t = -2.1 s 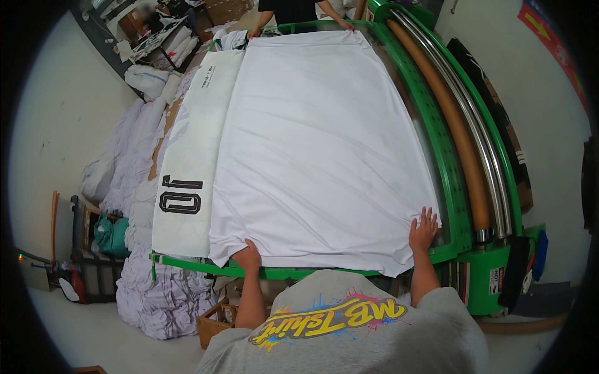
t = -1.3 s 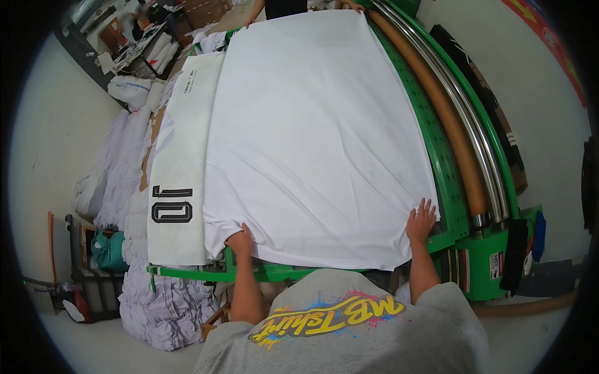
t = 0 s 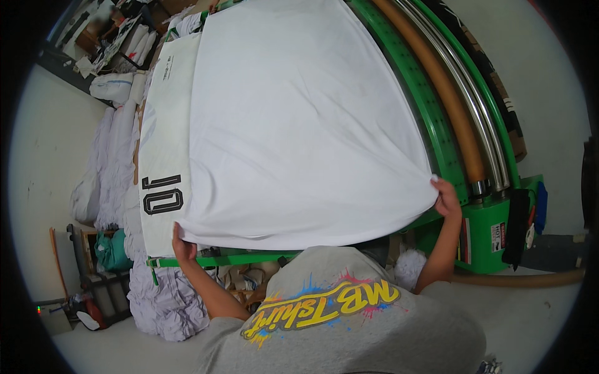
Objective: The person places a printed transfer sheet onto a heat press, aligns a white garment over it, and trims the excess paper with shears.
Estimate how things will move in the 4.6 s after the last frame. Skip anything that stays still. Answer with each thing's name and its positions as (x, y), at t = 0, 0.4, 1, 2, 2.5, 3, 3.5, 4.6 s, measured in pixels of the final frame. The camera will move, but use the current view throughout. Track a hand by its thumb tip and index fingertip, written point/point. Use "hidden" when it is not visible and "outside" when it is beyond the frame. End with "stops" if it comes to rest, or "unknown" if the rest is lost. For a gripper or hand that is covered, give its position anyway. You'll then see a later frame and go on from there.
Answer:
large white fabric sheet: (295, 117) (279, 90) (283, 95) (272, 96) (289, 106) (286, 99) (289, 95) (303, 109)
left hand: (176, 222)/(184, 217) (150, 176)/(153, 174) (176, 214)/(179, 212) unknown
right hand: (432, 179)/(424, 176) (431, 98)/(429, 97) (428, 150)/(424, 149) (338, 166)/(338, 175) (420, 143)/(415, 149) (421, 151)/(419, 150) (428, 151)/(426, 150) (447, 181)/(449, 184)

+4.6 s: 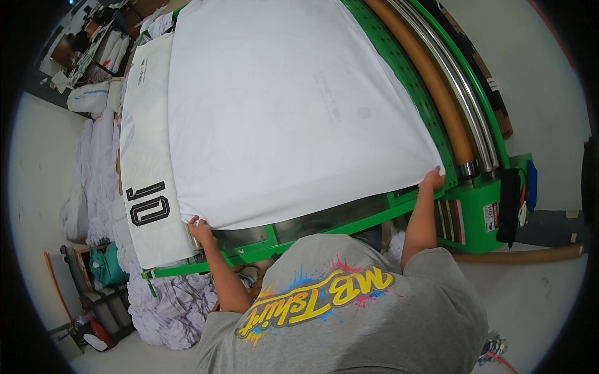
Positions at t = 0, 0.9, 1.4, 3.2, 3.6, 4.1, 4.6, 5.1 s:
large white fabric sheet: (285, 101) (261, 96) (277, 95) (283, 94) (286, 96) (285, 98) (282, 98) (279, 98)
left hand: (203, 221)/(195, 217) (243, 196)/(225, 185) unknown
right hand: (437, 164)/(439, 166) (332, 169)/(333, 168) (441, 149)/(440, 149) (432, 155)/(429, 153) (401, 153)/(411, 145) unknown

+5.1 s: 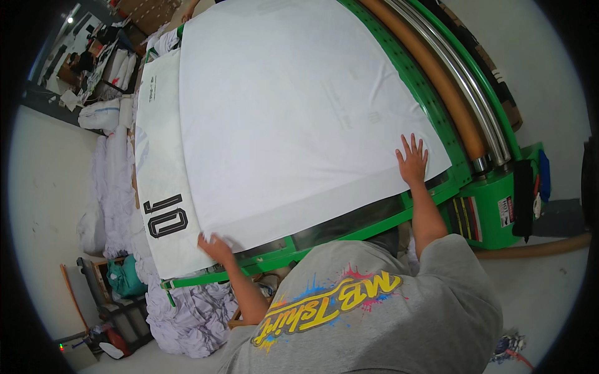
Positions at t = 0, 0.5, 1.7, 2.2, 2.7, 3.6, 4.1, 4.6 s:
large white fabric sheet: (290, 108) (293, 111) (288, 111) (296, 112) (320, 133) stops
shears with white-wrapped handles: (537, 203) (537, 203) (537, 203) (537, 203) (537, 203) (544, 203) (462, 204) (461, 215)
left hand: (215, 234)/(204, 231) (259, 198)/(242, 188) (203, 248)/(203, 252) (293, 186)/(283, 175) (335, 178)/(326, 161) (361, 164)/(340, 153) unknown

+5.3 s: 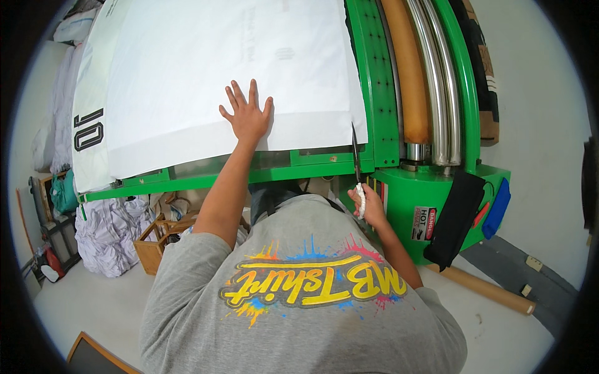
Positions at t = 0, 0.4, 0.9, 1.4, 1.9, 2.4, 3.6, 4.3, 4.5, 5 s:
shears with white-wrapped handles: (358, 180) (356, 162) (357, 147) (360, 140) (360, 128) (360, 120) (359, 94) (355, 72) (355, 77) (355, 64)
right hand: (348, 189)/(353, 194) (346, 170)/(351, 178) (346, 153)/(351, 163) (347, 148)/(355, 157) (348, 135)/(356, 146) (349, 126)/(355, 139) (346, 102)/(358, 111) (342, 82)/(353, 93) (342, 81)/(353, 93) (345, 64)/(353, 80)

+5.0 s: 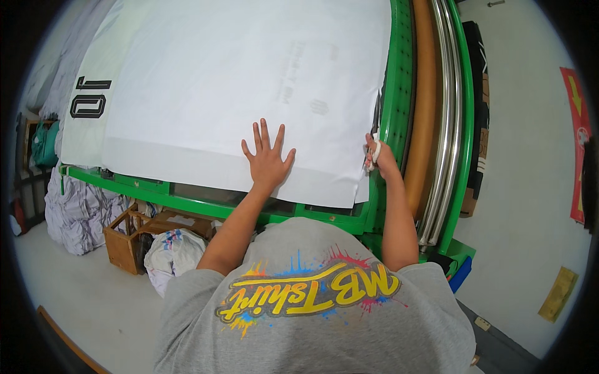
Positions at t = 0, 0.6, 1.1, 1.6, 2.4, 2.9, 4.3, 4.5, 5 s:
shears with white-wrapped handles: (375, 134) (379, 112) (381, 99) (384, 89) (387, 63) (387, 51) (388, 28) (390, 19) (388, 44)
right hand: (367, 132)/(367, 146) (369, 113)/(369, 128) (372, 101)/(374, 117) (373, 91)/(377, 105) (380, 64)/(383, 78) (379, 52)/(384, 67) (379, 24)/(383, 37) (384, 17)/(387, 31) (378, 46)/(376, 57)

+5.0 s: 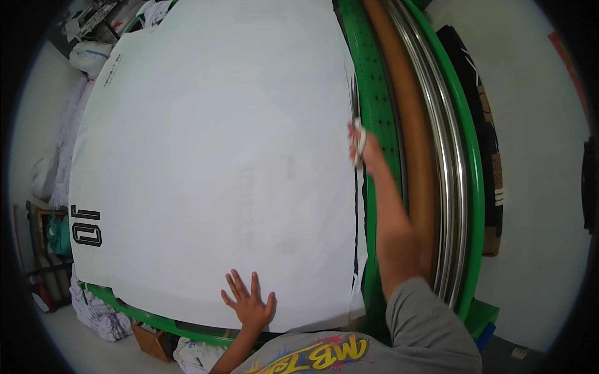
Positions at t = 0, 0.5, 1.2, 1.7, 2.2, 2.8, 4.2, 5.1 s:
shears with white-wrapped handles: (358, 118) (310, 301) (313, 305) (314, 295) (336, 327) (460, 370) (451, 363) outside
left hand: (272, 294)/(253, 274) (273, 280)/(254, 260) (211, 291)/(193, 275) (208, 281)/(192, 265) (217, 270)/(201, 250) (206, 264)/(191, 246) (215, 269)/(199, 249) (179, 289)/(166, 271)
right hand: (346, 127)/(348, 140) (303, 309)/(311, 299) (306, 302)/(312, 299) (308, 297)/(319, 291) (331, 320)/(335, 314) (451, 355)/(455, 352) (450, 354)/(458, 353) (314, 305)/(329, 292)

